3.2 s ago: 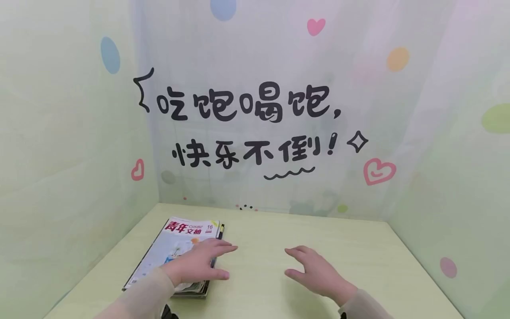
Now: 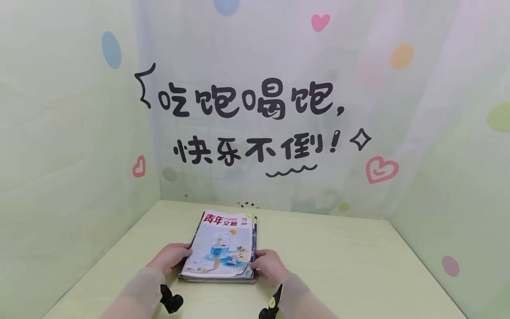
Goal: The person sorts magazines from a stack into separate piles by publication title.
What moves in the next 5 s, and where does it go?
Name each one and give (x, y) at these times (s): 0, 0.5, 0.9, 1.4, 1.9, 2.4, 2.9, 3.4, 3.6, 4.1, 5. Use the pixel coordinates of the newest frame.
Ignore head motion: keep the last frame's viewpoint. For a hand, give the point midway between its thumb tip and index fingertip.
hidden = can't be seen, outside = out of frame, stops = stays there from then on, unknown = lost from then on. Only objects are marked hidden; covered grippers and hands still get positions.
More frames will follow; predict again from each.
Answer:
stack of magazines: (222, 250) (242, 245) (256, 243) (269, 242) stops
white magazine with red title: (221, 245) (241, 241) (256, 239) (269, 238) (272, 238) (272, 237) (271, 237) (272, 239) (271, 243) (272, 248) (277, 254)
left hand: (185, 248) (205, 245) (220, 243) (234, 242) (238, 241) (238, 241) (239, 243) (237, 248) (236, 253) (236, 261) (241, 269)
right hand: (242, 258) (262, 254) (277, 251) (291, 251) (294, 250) (291, 248) (291, 249) (291, 255) (292, 259) (295, 266) (302, 275)

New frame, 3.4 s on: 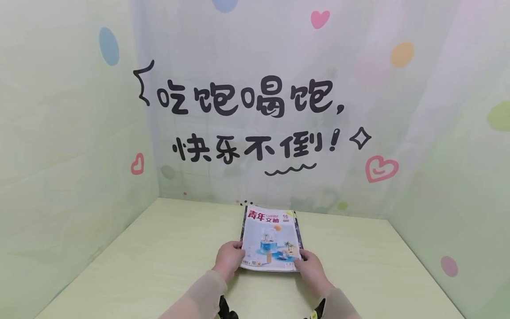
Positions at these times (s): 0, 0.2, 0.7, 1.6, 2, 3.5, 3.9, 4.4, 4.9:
white magazine with red title: (270, 237) (269, 242) (271, 248) (274, 254) (292, 250) (334, 241) (334, 243) (339, 246) (339, 246)
left hand: (235, 247) (234, 251) (235, 260) (239, 268) (257, 260) unknown
right hand: (290, 254) (291, 259) (293, 265) (301, 274) (317, 269) (360, 263) (361, 263) (316, 251) (294, 255)

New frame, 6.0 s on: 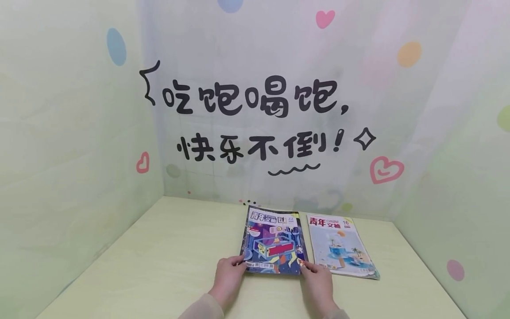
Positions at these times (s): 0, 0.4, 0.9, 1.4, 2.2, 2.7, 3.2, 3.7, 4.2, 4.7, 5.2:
purple illustrated magazine: (275, 240) (274, 245) (274, 248) (276, 247) (302, 244) (324, 247) (335, 247) (340, 245) stops
left hand: (237, 258) (236, 263) (236, 262) (239, 261) (267, 258) (289, 259) (304, 262) (313, 262) (315, 268) (315, 272) (292, 262)
right hand: (294, 263) (295, 267) (296, 267) (300, 267) (326, 265) (347, 270) (361, 270) (367, 266) (366, 267) (368, 269) (343, 255)

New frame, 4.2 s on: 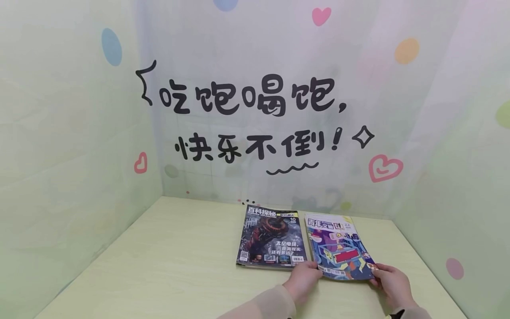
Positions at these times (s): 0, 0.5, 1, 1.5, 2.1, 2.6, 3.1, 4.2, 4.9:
dark science magazine: (271, 235) (271, 235) (271, 235) (271, 235) (272, 235) (272, 235) (271, 239) (267, 247) (258, 245)
left hand: (313, 268) (313, 272) (289, 261) (248, 245) (232, 250) (233, 251) (231, 257) (227, 260) (217, 260)
right hand: (364, 266) (366, 268) (341, 255) (307, 255) (294, 261) (294, 261) (295, 265) (293, 270) (282, 268)

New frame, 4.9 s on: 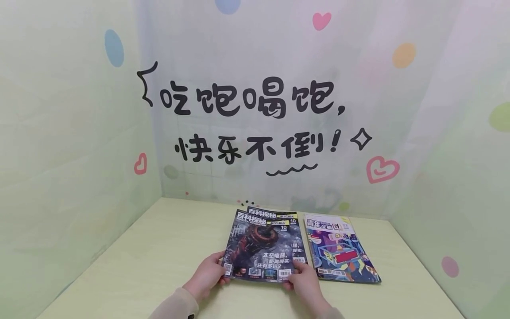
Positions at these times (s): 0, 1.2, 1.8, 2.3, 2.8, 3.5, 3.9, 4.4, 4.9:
dark science magazine: (259, 245) (210, 235) (206, 235) (204, 230) stops
left hand: (218, 261) (167, 255) (160, 251) (157, 248) unknown
right hand: (283, 268) (232, 250) (222, 253) (219, 249) (216, 256) (258, 249) (283, 247) (295, 256) (295, 259)

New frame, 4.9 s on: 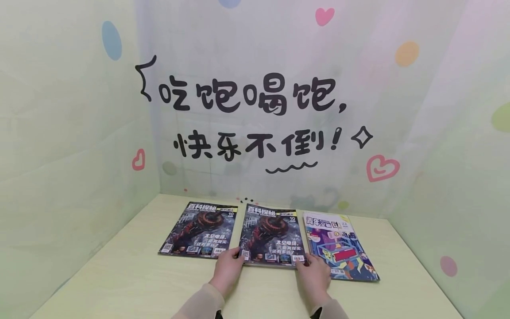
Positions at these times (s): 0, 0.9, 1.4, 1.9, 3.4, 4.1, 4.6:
dark science magazine: (272, 235) (271, 238) (270, 243) (271, 244) (242, 231) (206, 232) (202, 235)
left hand: (233, 250) (232, 253) (230, 258) (229, 258) (199, 249) (162, 248) (154, 251)
right hand: (294, 257) (295, 259) (295, 263) (295, 263) (265, 253) (226, 249) (218, 254)

